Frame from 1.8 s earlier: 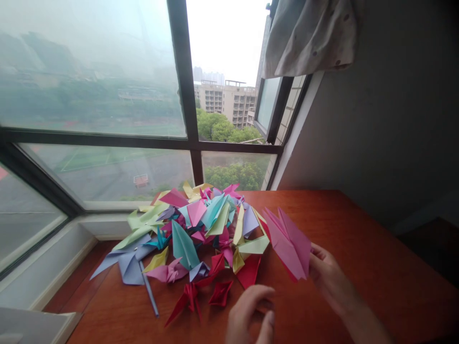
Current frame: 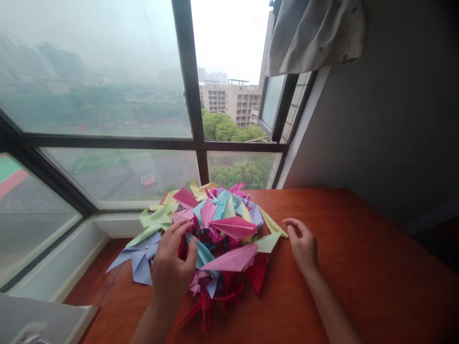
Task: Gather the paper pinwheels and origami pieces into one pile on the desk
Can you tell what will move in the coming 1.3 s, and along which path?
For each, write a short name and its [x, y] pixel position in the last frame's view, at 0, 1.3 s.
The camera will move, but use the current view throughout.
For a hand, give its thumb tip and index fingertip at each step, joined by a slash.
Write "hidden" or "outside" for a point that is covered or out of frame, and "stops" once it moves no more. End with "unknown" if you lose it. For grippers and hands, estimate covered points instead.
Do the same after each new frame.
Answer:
left hand: [193, 239]/[194, 226] [286, 322]/[297, 329]
right hand: [288, 226]/[284, 222] [278, 254]/[272, 250]

